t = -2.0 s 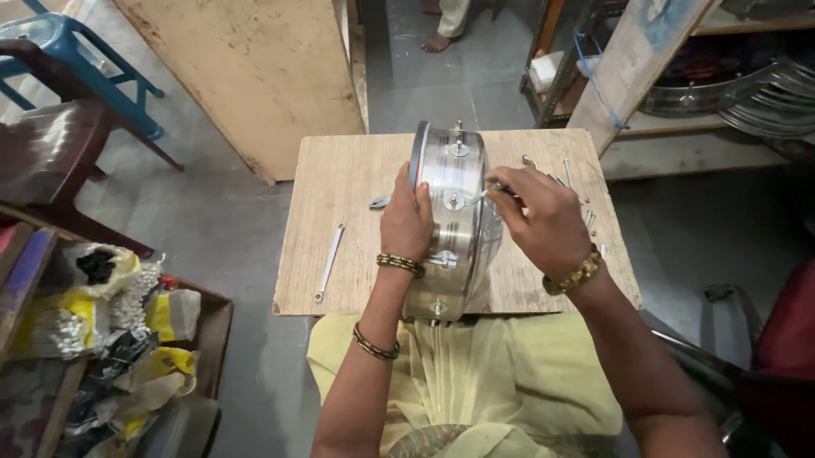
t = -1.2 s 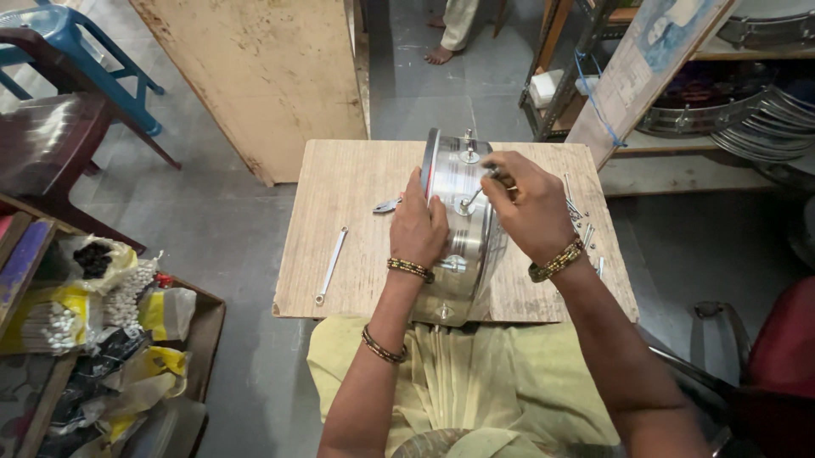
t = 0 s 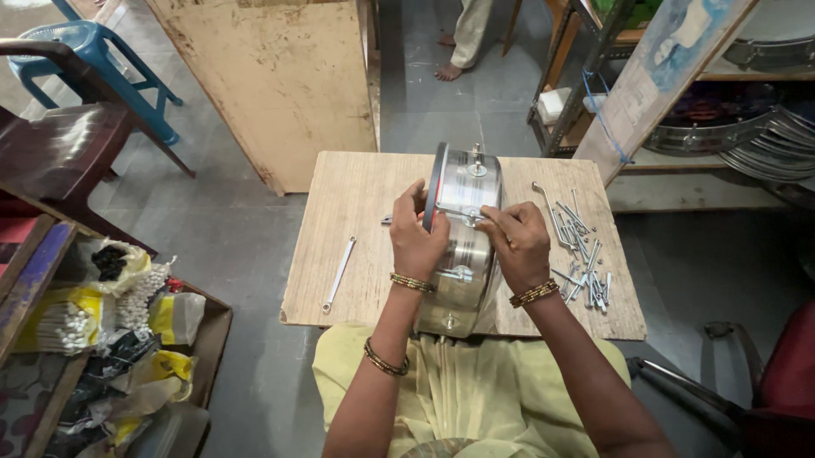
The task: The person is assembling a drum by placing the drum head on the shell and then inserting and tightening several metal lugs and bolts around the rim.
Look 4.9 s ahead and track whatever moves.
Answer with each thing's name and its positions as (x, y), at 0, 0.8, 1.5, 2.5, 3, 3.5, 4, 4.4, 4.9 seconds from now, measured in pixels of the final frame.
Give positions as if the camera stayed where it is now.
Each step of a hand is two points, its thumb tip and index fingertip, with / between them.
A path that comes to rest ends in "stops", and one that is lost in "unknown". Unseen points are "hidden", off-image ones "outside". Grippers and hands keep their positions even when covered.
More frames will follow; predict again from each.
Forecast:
steel drum with black rim: (461, 240) (465, 240) (471, 233) (477, 236) (478, 234) (480, 233) (461, 238) stops
metal hook bolt: (460, 214) (457, 210) (466, 209) (471, 212) (473, 211) (478, 211) (453, 207) (453, 212) (456, 214)
left hand: (440, 211)/(419, 181) (452, 213)/(425, 192) (455, 210)/(440, 195) (461, 214)/(446, 197) (464, 213)/(449, 196) (468, 214)/(452, 198) (450, 218)/(426, 202) (446, 227)/(426, 203) (446, 228)/(427, 204)
right hand: (480, 224)/(487, 207) (482, 223)/(489, 210) (485, 223)/(495, 206) (497, 217)/(501, 217) (505, 205)/(518, 190) (514, 203)/(531, 185) (486, 198)/(487, 197) (484, 212)/(485, 204) (485, 209)/(486, 207)

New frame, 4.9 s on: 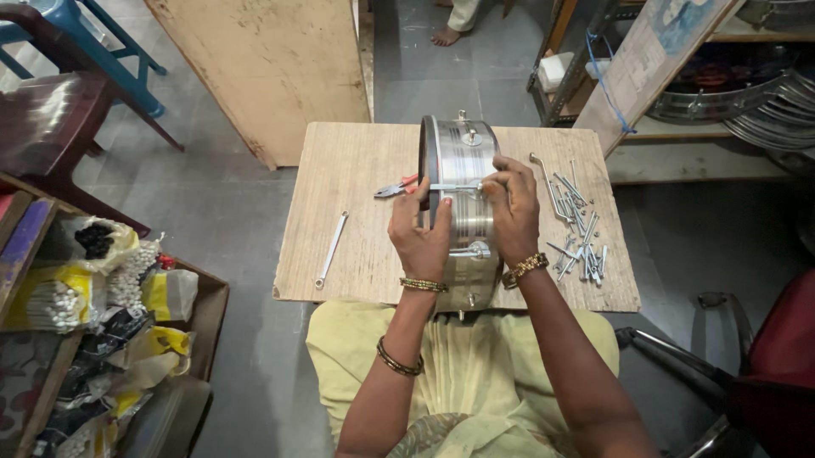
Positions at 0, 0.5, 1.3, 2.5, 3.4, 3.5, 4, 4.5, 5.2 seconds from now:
steel drum with black rim: (461, 214) (462, 214) (463, 212) (462, 210) (464, 210) (468, 213) (466, 214) (469, 212) (460, 236)
metal hook bolt: (456, 187) (454, 186) (455, 183) (457, 182) (459, 180) (464, 183) (464, 183) (463, 178) (453, 249)
left hand: (445, 202)/(425, 177) (445, 200)/(427, 176) (444, 199)/(426, 175) (447, 198)/(429, 173) (452, 197)/(432, 176) (454, 197)/(432, 177) (458, 198)/(438, 174) (453, 193)/(436, 171) (442, 184)/(419, 160)
right hand: (487, 182)/(487, 180) (485, 178)/(489, 181) (486, 181)/(486, 179) (486, 179)/(488, 180) (489, 177)/(491, 178) (491, 183)/(494, 179) (493, 186)/(493, 180) (490, 180)/(491, 179) (475, 252)/(475, 246)

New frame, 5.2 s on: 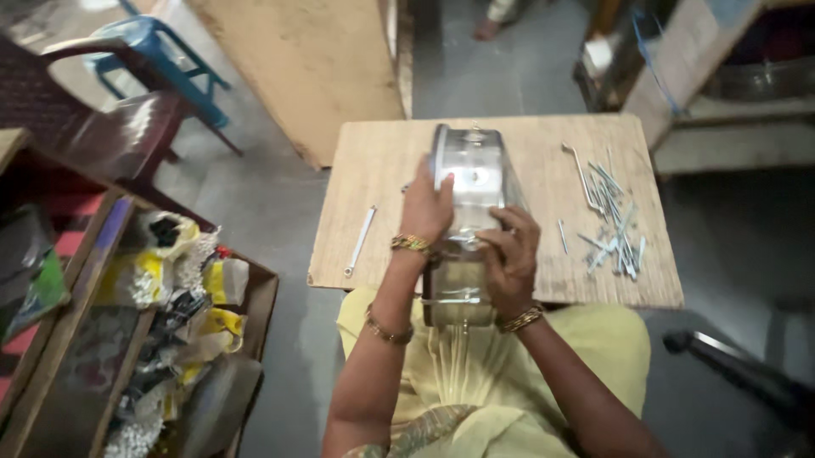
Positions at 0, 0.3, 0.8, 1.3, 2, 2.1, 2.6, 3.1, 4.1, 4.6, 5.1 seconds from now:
metal hook bolt: (461, 238) (445, 278) (459, 283) (446, 279) (458, 279) (458, 279) (466, 278) (475, 271) (471, 277) stops
metal hook bolt: hidden hidden hidden hidden hidden hidden hidden (648, 203) (489, 195) (454, 196) (504, 199)
left hand: (451, 175)/(428, 153) (425, 207)/(416, 191) (433, 213)/(420, 194) (418, 215)/(405, 187) (429, 214)/(414, 187) (429, 215)/(414, 189) (434, 220)/(418, 192) (445, 208)/(426, 182) (440, 220)/(417, 190) (446, 220)/(416, 192) (448, 220)/(419, 190)
right hand: (480, 241)/(479, 234) (468, 284)/(464, 270) (577, 279)/(580, 268) (643, 276)/(641, 271) (632, 275)/(648, 275) (636, 273)/(650, 270) (631, 264)/(640, 264) (661, 208)/(665, 201) (490, 192)/(499, 174) (440, 193)/(449, 173) (535, 193)/(535, 184)

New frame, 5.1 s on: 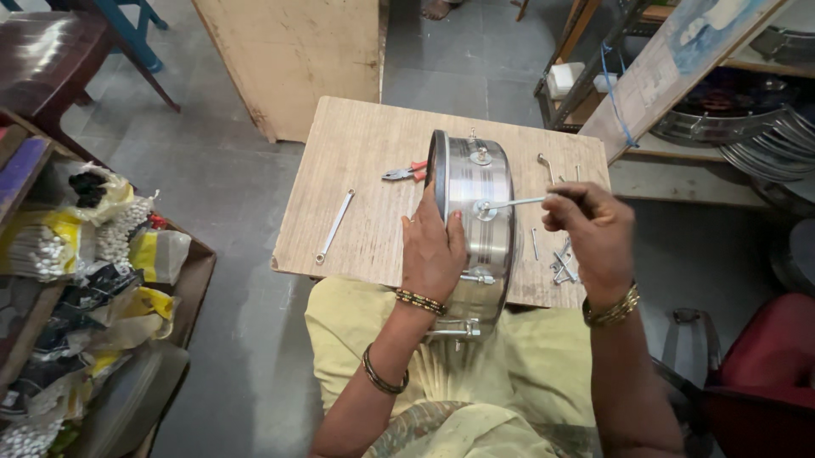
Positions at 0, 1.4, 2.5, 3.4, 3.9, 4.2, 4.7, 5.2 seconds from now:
steel drum with black rim: (470, 234) (485, 235) (487, 230) (480, 238) (485, 239) (498, 244) (472, 240) (479, 246)
metal hook bolt: (476, 277) (470, 277) (472, 280) (482, 291) (486, 293) (499, 301) (484, 296) (492, 297)
metal hook bolt: (517, 202) (484, 211) (481, 206) (476, 215) (480, 217) (490, 224) (479, 221) (487, 220)
left hand: (456, 216)/(430, 180) (472, 208)/(448, 202) (464, 217)/(448, 180) (460, 235)/(435, 195) (465, 237)/(444, 194) (479, 243)/(455, 200) (463, 246)/(434, 211) (472, 247)/(446, 207)
right hand: (551, 200)/(551, 192) (517, 223)/(528, 216) (511, 226)/(516, 219) (506, 222)/(513, 216) (505, 226)/(517, 218) (522, 229)/(528, 225) (512, 234)/(523, 231) (523, 232)/(528, 228)

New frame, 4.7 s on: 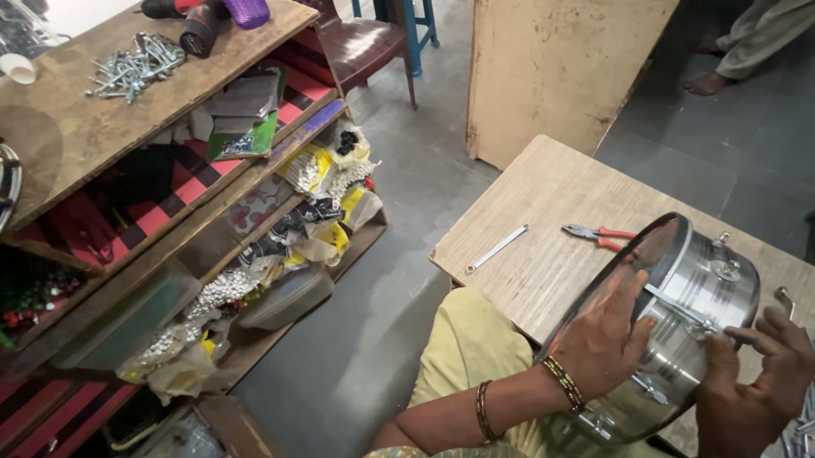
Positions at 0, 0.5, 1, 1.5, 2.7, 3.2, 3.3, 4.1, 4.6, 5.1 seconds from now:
steel drum with black rim: (662, 324) (670, 334) (687, 338) (691, 337) (680, 330) stops
metal hook bolt: (648, 388) (659, 393) (661, 395) (666, 389) (656, 386) stops
metal hook bolt: (681, 309) (694, 313) (697, 317) (702, 314) (691, 309) stops
left hand: (652, 324)/(635, 275) (663, 329)/(651, 276) (672, 329)/(663, 276) (668, 322)/(662, 269) (662, 321)/(655, 268) (658, 321)/(649, 269) (660, 319)/(653, 268) stops
right hand: (717, 345)/(735, 349) (736, 349)/(745, 347) (737, 342)/(746, 338) (766, 336)/(801, 312) (721, 340)/(738, 333) (726, 342)/(744, 332) (723, 345)/(740, 337) (715, 342)/(733, 337) (724, 343)/(732, 334) (734, 334)/(731, 332)

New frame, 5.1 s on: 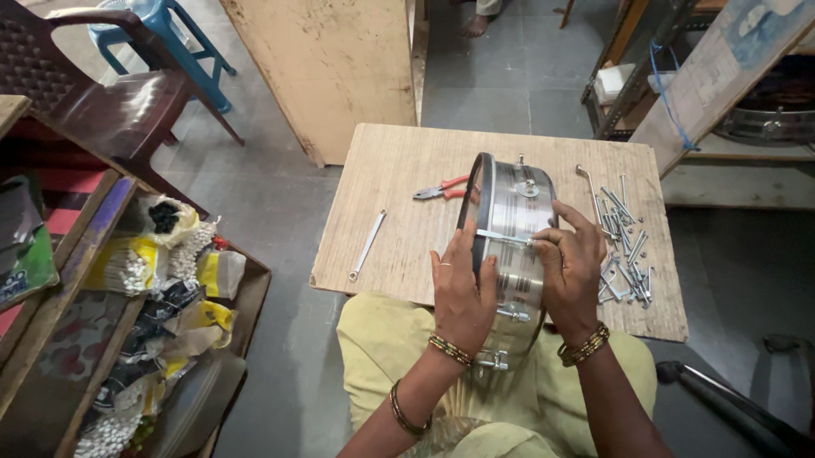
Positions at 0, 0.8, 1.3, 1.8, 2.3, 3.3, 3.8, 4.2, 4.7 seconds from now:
steel drum with black rim: (509, 261) (510, 260) (509, 261) (507, 261) (505, 261) (504, 265) (496, 265) (497, 270) (494, 281)
metal hook bolt: (512, 313) (511, 316) (509, 318) (507, 317) (506, 311) (504, 310) (498, 313) (496, 318) (481, 345)
metal hook bolt: (506, 237) (509, 241) (506, 242) (503, 240) (505, 235) (498, 235) (488, 238) (486, 243) (483, 273)
left hand: (491, 261)/(467, 221) (492, 262)/(472, 225) (490, 263)/(469, 225) (487, 260)/(466, 221) (488, 258)/(470, 220) (482, 256)/(460, 220) (472, 260)/(450, 226) (471, 264)/(449, 230) (452, 262)/(445, 239)
right hand: (540, 241)/(539, 240) (533, 255)/(542, 242) (532, 254)/(539, 243) (530, 254)/(537, 240) (532, 245)/(536, 236) (524, 251)/(532, 231) (518, 244)/(518, 234) (517, 249)/(517, 240) (508, 278)/(512, 268)

